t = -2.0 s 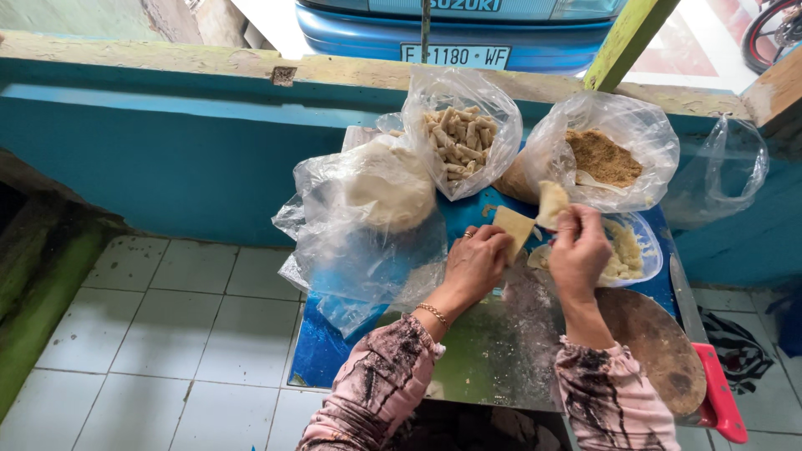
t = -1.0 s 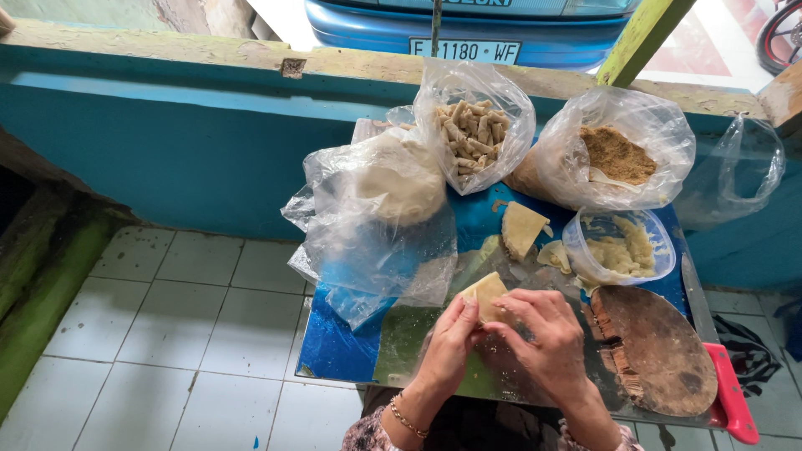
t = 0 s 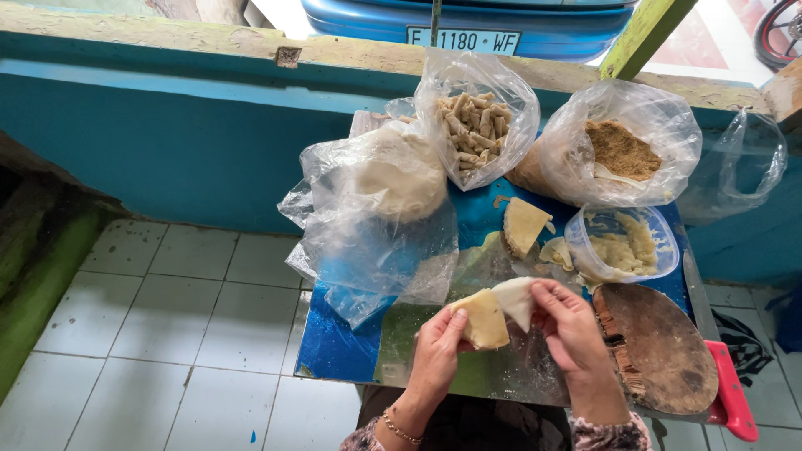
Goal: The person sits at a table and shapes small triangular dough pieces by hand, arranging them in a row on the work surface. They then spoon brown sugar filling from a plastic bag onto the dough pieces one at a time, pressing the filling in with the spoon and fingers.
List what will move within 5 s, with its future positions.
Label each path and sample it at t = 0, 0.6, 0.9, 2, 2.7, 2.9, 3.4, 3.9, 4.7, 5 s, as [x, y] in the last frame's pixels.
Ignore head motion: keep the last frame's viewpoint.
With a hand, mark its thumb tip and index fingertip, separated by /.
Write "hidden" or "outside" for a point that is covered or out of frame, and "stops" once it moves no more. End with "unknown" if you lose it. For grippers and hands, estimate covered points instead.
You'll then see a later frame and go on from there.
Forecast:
thin stack of dough wrappers: [481, 319] [463, 312] [476, 311] [472, 312] [450, 309] [454, 310] [464, 312] [489, 305] [484, 319] [454, 315]
triangular dough wrapper: [516, 301] [491, 268] stops
triangular dough wrapper: hidden hidden hidden [504, 307] [499, 279] [499, 279] [499, 286] [504, 288] [497, 280] [497, 280]
triangular dough wrapper: hidden hidden hidden hidden hidden hidden hidden hidden [500, 315] [555, 295]
left hand: [463, 310]/[479, 305] [454, 328]/[463, 302] [467, 322]/[475, 302] [469, 317]/[474, 301] [442, 314]/[447, 296] [446, 314]/[451, 297] [458, 317]/[462, 297] [482, 302]/[492, 289] [476, 320]/[484, 302] [442, 317]/[452, 299]
right hand: [540, 289]/[533, 284] [511, 300]/[498, 281] [500, 315]/[499, 302] [526, 304]/[519, 296] [505, 312]/[498, 293] [498, 311]/[494, 291] [521, 299]/[514, 279] [519, 299]/[515, 280] [522, 310]/[516, 302] [565, 292]/[563, 280]

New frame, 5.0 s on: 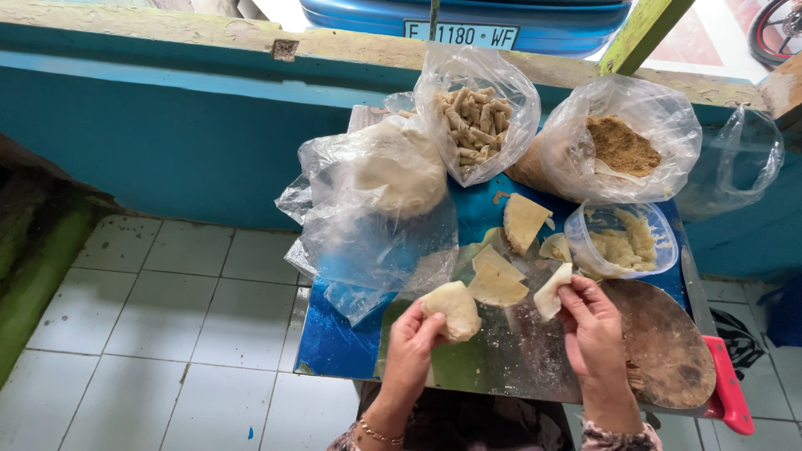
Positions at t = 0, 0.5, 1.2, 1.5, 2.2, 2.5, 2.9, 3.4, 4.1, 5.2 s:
thin stack of dough wrappers: [452, 311] [447, 307] [476, 312] [483, 332] [430, 313] [465, 328] [482, 326] [476, 351] [435, 333] [508, 379]
triangular dough wrapper: [553, 291] [496, 298] stops
left hand: [441, 314]/[450, 295] [436, 323]/[445, 292] [473, 325]/[479, 313] [473, 328]/[485, 324] [410, 311]/[430, 303] [433, 322]/[459, 313] [462, 339]/[479, 318] [463, 346]/[477, 334] [422, 331]/[435, 316] [487, 368]/[487, 365]
right hand: [563, 288]/[561, 276] [497, 327]/[497, 305] [484, 336]/[491, 315] [518, 326]/[514, 316] [503, 356]/[497, 330] [505, 357]/[503, 339] [487, 352]/[493, 335] [528, 333]/[519, 323] [500, 373]/[501, 348] [525, 373]/[519, 362]

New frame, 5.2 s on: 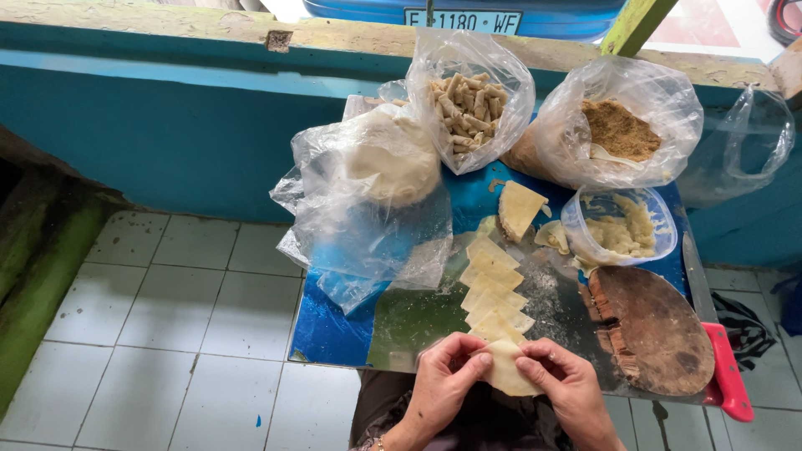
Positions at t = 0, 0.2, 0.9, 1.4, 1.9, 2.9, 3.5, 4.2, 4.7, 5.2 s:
thin stack of dough wrappers: [508, 368] [509, 371] [493, 387] [495, 397] [501, 356] stops
left hand: [486, 357]/[486, 355] [485, 356]/[485, 353] [496, 379]/[488, 371] [472, 385]/[479, 382] [484, 356]/[477, 334] [473, 346]/[474, 341] [475, 342]/[475, 338] [484, 361]/[487, 348] [491, 362]/[487, 350] [479, 311]/[476, 278]
right hand: [525, 362]/[520, 351] [531, 358]/[520, 352] [504, 412]/[502, 400] [516, 405]/[518, 397] [513, 360]/[519, 354] [594, 265]/[602, 254] [613, 260]/[620, 243] [534, 347]/[492, 329] [533, 297]/[485, 292] [522, 282]/[483, 260]

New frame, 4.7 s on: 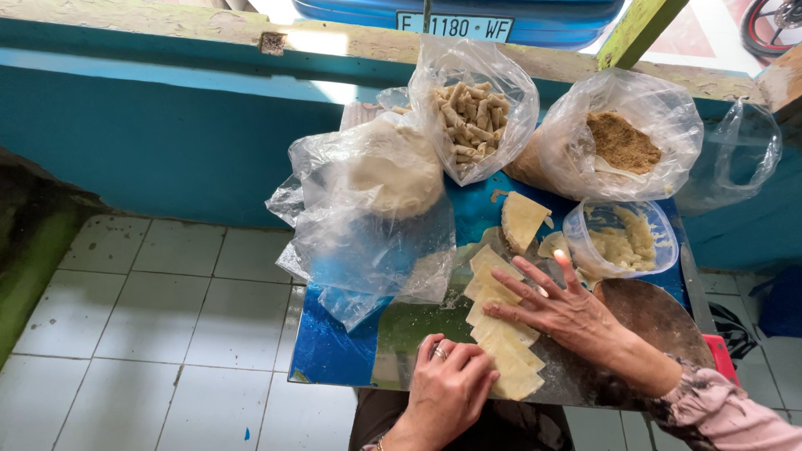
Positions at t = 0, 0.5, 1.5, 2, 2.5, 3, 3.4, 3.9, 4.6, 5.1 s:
left hand: [491, 373]/[488, 361] [478, 320]/[474, 287] [462, 315]/[470, 286] [472, 370]/[474, 365] [475, 369]/[475, 366] [472, 367]/[472, 365] stops
right hand: [531, 305]/[483, 302] [519, 290]/[481, 268] [511, 322]/[491, 288] [512, 380]/[484, 328] [508, 335]/[484, 289] [497, 290]/[482, 242] [496, 286]/[485, 260] [524, 258]/[493, 240] [535, 274]/[504, 266] [531, 283]/[509, 266]

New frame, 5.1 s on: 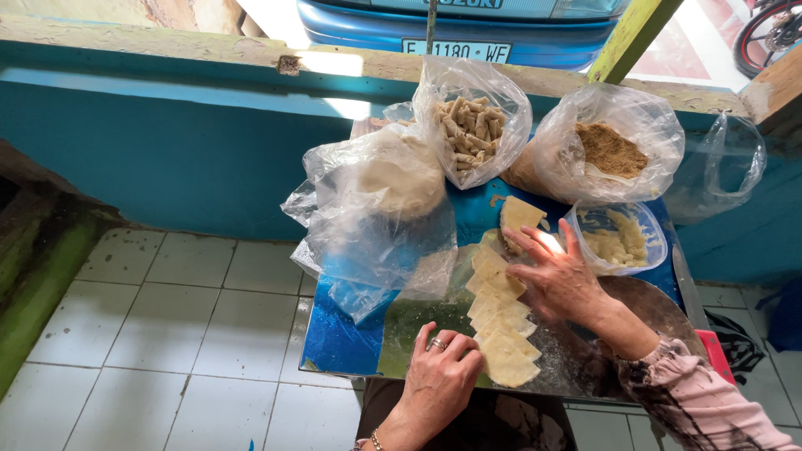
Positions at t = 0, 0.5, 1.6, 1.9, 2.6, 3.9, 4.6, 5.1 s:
small white plastic spoon: [601, 173] [601, 173] [602, 160] [611, 168] [638, 178] [515, 360] [537, 350] [631, 169]
left hand: [474, 365]/[475, 366] [473, 366]/[474, 365] [474, 374]/[477, 367] [470, 375]/[475, 367] [467, 362]/[470, 353] [485, 381]/[495, 359] [484, 387]/[488, 362] [464, 365]/[467, 349]
right hand: [532, 289]/[509, 272] [527, 287]/[504, 274] [590, 157]/[591, 158] [628, 156]/[620, 157] [660, 163]/[658, 169] [543, 372]/[540, 355] [575, 356]/[566, 345] [650, 168]/[649, 156]

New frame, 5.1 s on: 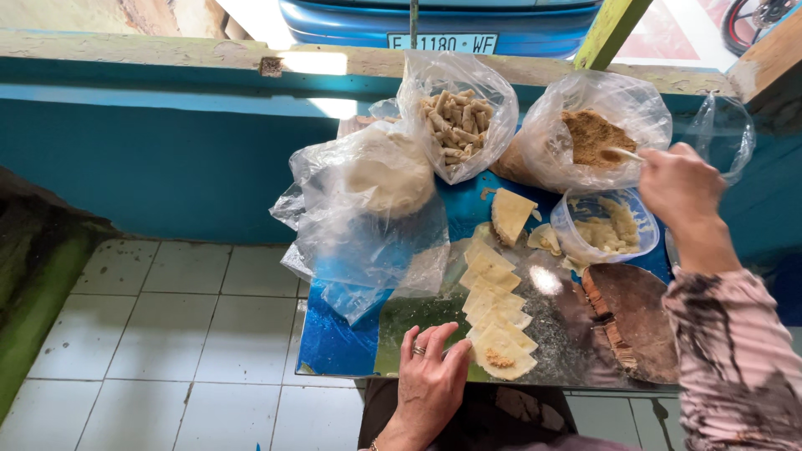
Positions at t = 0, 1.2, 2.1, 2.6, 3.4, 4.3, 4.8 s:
thin stack of dough wrappers: [505, 358] [501, 367] [498, 368] [493, 370] [496, 364] [496, 350] [498, 344]
small white plastic spoon: [622, 154] [597, 168] stops
left hand: [464, 359]/[466, 343] [482, 376]/[486, 354] [482, 381]/[485, 379] [484, 376]/[482, 371] [487, 367]/[484, 367] [485, 358]/[483, 356] [484, 349]/[484, 347]
right hand: [640, 153]/[639, 140] [502, 384]/[504, 355] [502, 381]/[503, 374] [496, 389]/[499, 374] [502, 376]/[503, 366] [502, 362]/[503, 347] [510, 353]/[504, 332]

